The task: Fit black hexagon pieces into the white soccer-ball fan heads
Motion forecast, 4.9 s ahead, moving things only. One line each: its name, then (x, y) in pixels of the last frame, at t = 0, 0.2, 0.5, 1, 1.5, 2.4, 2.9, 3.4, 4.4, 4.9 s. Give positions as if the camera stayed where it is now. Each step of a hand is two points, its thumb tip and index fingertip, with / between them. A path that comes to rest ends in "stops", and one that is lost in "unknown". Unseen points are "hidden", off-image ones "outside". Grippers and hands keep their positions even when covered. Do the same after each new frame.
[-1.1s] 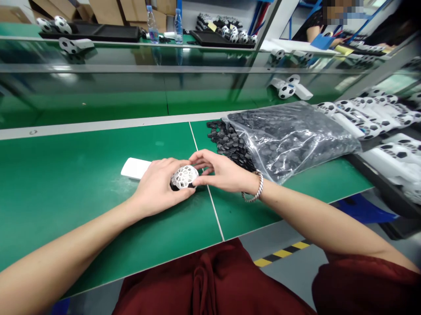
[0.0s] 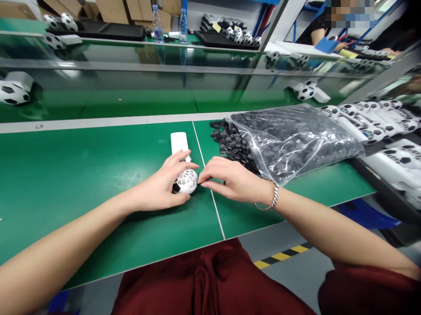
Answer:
white soccer-ball handheld fan: (184, 170) (181, 169) (181, 168) (185, 167) (189, 162) (171, 158) (177, 159) (174, 160) (158, 76) (154, 84)
small black hexagon piece: (199, 184) (192, 186) (190, 186) (189, 186) (179, 184) hidden hidden hidden hidden hidden
left hand: (190, 195)/(198, 170) (198, 192)/(199, 172) (194, 189)/(197, 170) (188, 191)/(196, 169) (180, 192)/(192, 167) (186, 169)/(181, 166) (186, 184)/(182, 159) (186, 179)/(182, 160) (173, 100)/(167, 88) (29, 160)/outside
right hand: (204, 185)/(202, 186) (196, 186)/(193, 188) (191, 187)/(194, 171) (216, 156)/(218, 155) (217, 159)/(217, 160) (185, 169)/(182, 171) (191, 169)/(184, 169) (184, 173)/(183, 175) (235, 184)/(231, 167) unknown

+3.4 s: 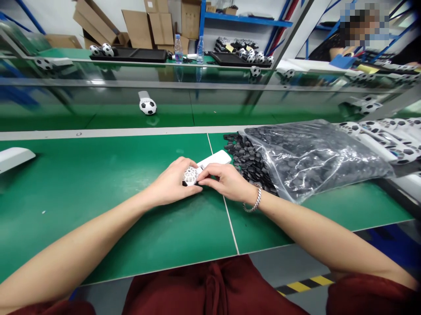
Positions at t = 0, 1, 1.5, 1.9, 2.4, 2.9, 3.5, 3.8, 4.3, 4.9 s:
white soccer-ball handheld fan: (199, 171) (182, 97) (183, 105) stops
white soccer-ball handheld fan: (12, 159) (12, 159) (12, 159) outside (179, 164) (188, 159) (198, 183) (203, 184) stops
small black hexagon piece: hidden hidden hidden hidden hidden hidden hidden (222, 188) (212, 190) (212, 188)
left hand: (201, 188)/(199, 170) (191, 115)/(186, 104) (73, 162)/(32, 141) outside (184, 174)/(191, 149) (176, 165)/(183, 149) (203, 192)/(203, 160) (207, 191)/(208, 161) (214, 193)/(213, 164) (214, 191)/(214, 166)
right hand: (200, 182)/(199, 184) (248, 197)/(245, 179) unknown

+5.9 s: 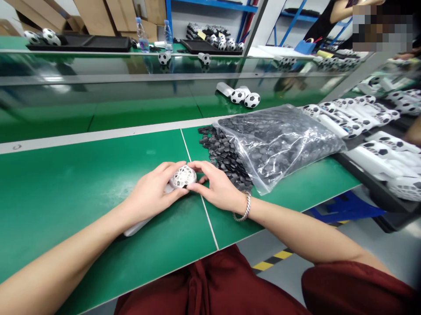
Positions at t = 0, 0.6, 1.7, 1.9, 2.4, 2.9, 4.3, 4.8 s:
small black hexagon piece: (185, 186) (177, 194) (170, 192) (171, 191) hidden hidden hidden hidden
small black hexagon piece: hidden hidden (184, 191) (184, 190) (176, 198) (171, 195) (170, 194) hidden
left hand: (188, 189)/(187, 164) (166, 189)/(190, 169) (190, 196)/(185, 168) (189, 193)/(185, 170) (181, 202)/(188, 174) (178, 201)/(192, 175) (188, 195)/(192, 177) (190, 201)/(192, 180)
right hand: (192, 182)/(188, 168) (212, 161)/(210, 162) (187, 191)/(187, 185) (185, 191)/(186, 177) (211, 165)/(209, 166) (208, 169)/(205, 166) (188, 189)/(192, 189) (206, 188)/(205, 182)

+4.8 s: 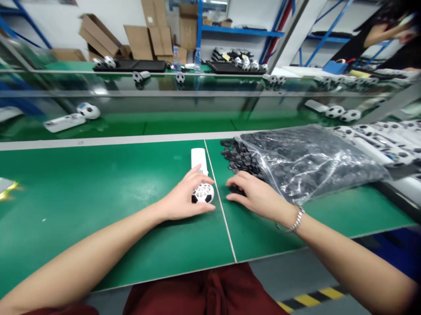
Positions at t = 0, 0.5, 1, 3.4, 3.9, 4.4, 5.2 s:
white soccer-ball handheld fan: (201, 182) (196, 175) (200, 177) (256, 120) stops
white soccer-ball handheld fan: (5, 186) (5, 186) hidden hidden hidden (200, 176) (184, 170)
small black hexagon piece: (209, 198) (198, 191) (191, 190) hidden hidden hidden hidden
left hand: (211, 206)/(214, 186) (199, 200)/(203, 174) (191, 195)/(204, 175) unknown
right hand: (225, 197)/(225, 191) (231, 190)/(229, 191) (220, 188)/(214, 187) unknown

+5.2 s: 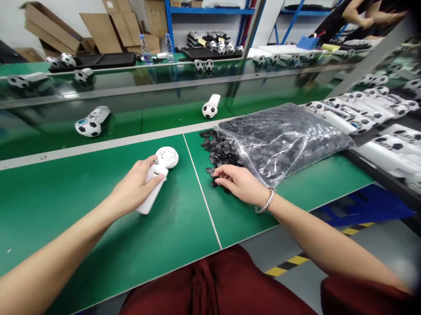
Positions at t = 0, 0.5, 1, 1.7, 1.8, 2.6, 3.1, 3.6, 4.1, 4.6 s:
white soccer-ball handheld fan: (159, 171) (172, 189) (176, 190) (176, 190) (177, 190) (177, 189) (176, 188) (176, 187) (175, 187) (173, 183)
small black hexagon piece: hidden (201, 184) (193, 192) (187, 194) (187, 194) (186, 194) (187, 194) (187, 193) (186, 192) (182, 189)
left hand: (166, 175)/(157, 158) (170, 204)/(173, 170) (183, 195)/(188, 167) (187, 195)/(190, 170) (187, 196)/(190, 170) (186, 195)/(190, 171) (186, 195)/(188, 168) (187, 195)/(188, 168) (187, 193)/(187, 168) (175, 187)/(184, 166)
right hand: (217, 180)/(215, 180) (205, 184)/(200, 185) (196, 193)/(196, 193) (190, 194)/(195, 191) (190, 195)/(195, 184) (189, 195)/(192, 178) (190, 194)/(185, 194) (190, 193)/(189, 194) (188, 192)/(195, 187) (218, 166)/(217, 169)

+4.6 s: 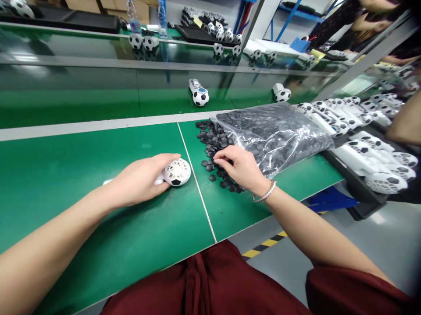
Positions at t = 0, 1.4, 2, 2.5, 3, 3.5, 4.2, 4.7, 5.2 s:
white soccer-ball handheld fan: (167, 175) (170, 179) (170, 178) (171, 178) (175, 173) (174, 173) (176, 172) (176, 173) (171, 164)
small black hexagon piece: hidden hidden hidden hidden (197, 184) (196, 184) (187, 187) (181, 190) (171, 183)
left hand: (169, 180)/(179, 157) (190, 197)/(191, 167) (191, 197)/(189, 168) (190, 199)/(192, 172) (177, 196)/(189, 167) (183, 194)/(190, 168) (187, 190)/(190, 177) (189, 198)/(189, 174) (177, 190)/(178, 163)
right hand: (216, 159)/(214, 162) (191, 192)/(195, 193) (210, 175)/(213, 175) (212, 179)/(210, 178) (201, 187)/(200, 189) (200, 184)/(196, 185) (185, 188)/(192, 184) (213, 165)/(211, 163) (206, 165)/(204, 166)

